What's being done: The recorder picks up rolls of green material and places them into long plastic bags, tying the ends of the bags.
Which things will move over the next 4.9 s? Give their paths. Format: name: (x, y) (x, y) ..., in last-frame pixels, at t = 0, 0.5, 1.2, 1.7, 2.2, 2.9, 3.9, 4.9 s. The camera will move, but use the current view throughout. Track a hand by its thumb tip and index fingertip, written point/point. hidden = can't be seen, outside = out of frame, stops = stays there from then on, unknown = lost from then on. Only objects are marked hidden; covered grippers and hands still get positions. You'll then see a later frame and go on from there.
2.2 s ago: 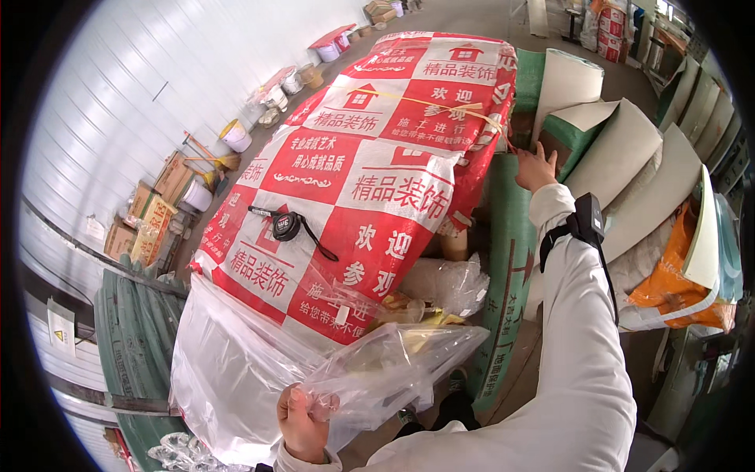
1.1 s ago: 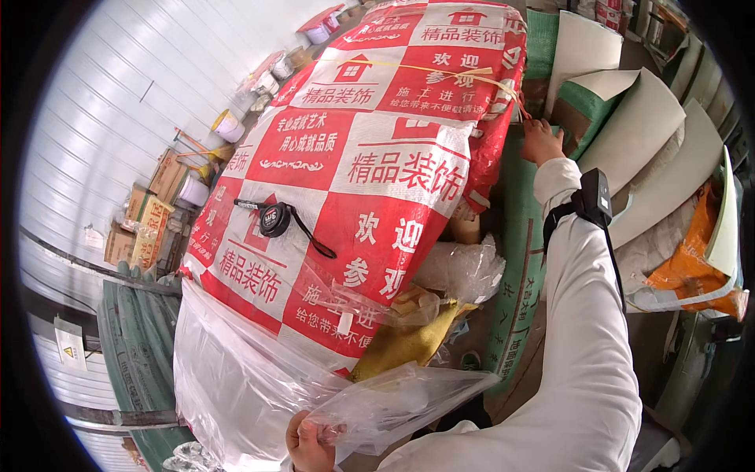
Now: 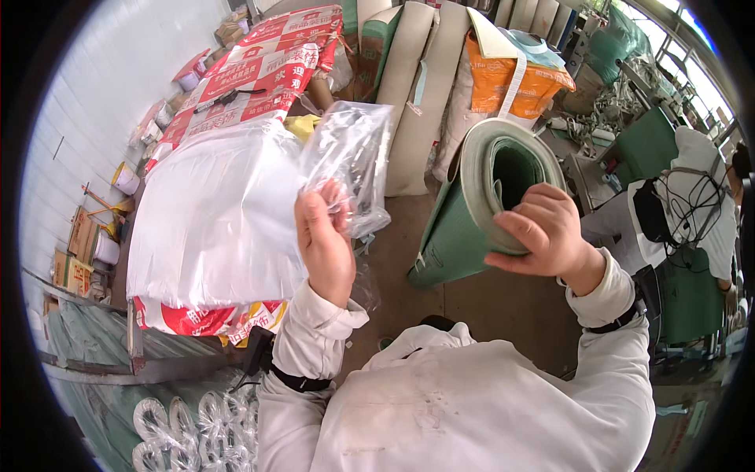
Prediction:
green material roll: (472, 212) (524, 364) (501, 328) (371, 325) (488, 233) (535, 357) outside outside
long clear plastic bag: (348, 165) (576, 261) (522, 314) (398, 285) (509, 227) (446, 427) outside hidden
left hand: (299, 198)/(321, 186) (539, 281)/(539, 262) (474, 400)/(477, 392) (427, 364)/(422, 368) (559, 305)/(568, 319) (466, 417)/(478, 424) unknown
right hand: (493, 251)/(504, 218) (590, 411)/(594, 387) (552, 368)/(550, 365) (472, 367)/(469, 357) (511, 378)/(502, 375) (600, 367)/(596, 349) (714, 362)/(714, 358) unknown

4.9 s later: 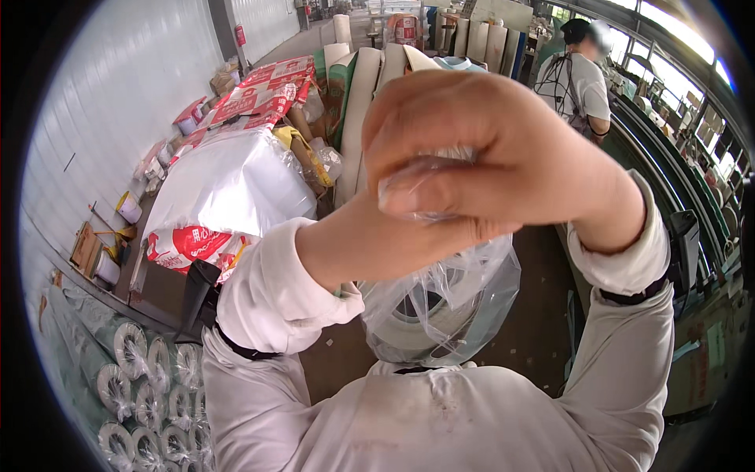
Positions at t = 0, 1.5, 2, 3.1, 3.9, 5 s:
long clear plastic bag: (442, 277) (378, 279) (389, 281) (418, 308) (400, 276) outside
left hand: (501, 253)/(500, 196) (385, 162)/(381, 116) (395, 199)/(414, 171) (437, 265)/(432, 267) (395, 255)/(379, 262) outside
right hand: (417, 212)/(401, 174) (399, 193)/(394, 162) (416, 188)/(425, 194) (432, 283)/(442, 248) (388, 177)/(404, 190) unknown

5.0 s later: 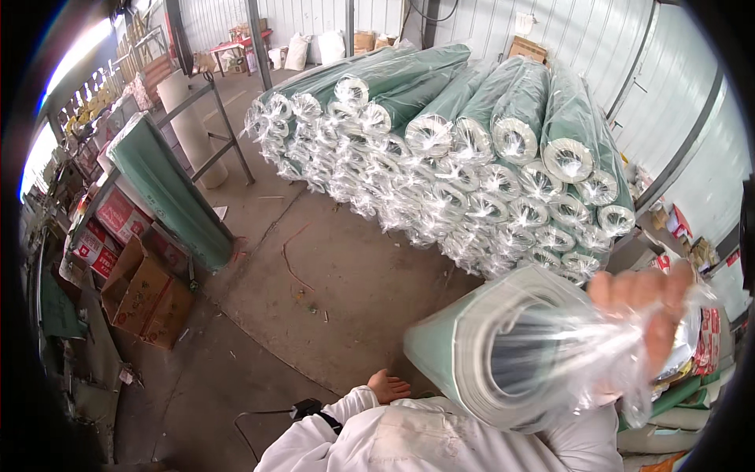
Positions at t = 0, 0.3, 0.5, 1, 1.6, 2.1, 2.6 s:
green material roll: (484, 348) (473, 287) (422, 214) (426, 81) (440, 80) (440, 80) hidden
long clear plastic bag: (519, 350) (479, 296) (414, 220) (424, 87) (440, 81) (440, 81) hidden
left hand: (388, 368)/(402, 372) (396, 289)/(402, 280) (405, 225)/(416, 217) (422, 71)/(419, 60) (437, 174)/(444, 175) (604, 248)/(619, 241) unknown
right hand: (656, 322)/(666, 302) (658, 311)/(666, 289) (559, 295)/(563, 282) (433, 207)/(437, 185) (437, 229)/(438, 227) (617, 309)/(627, 294) (718, 355)/(723, 335)

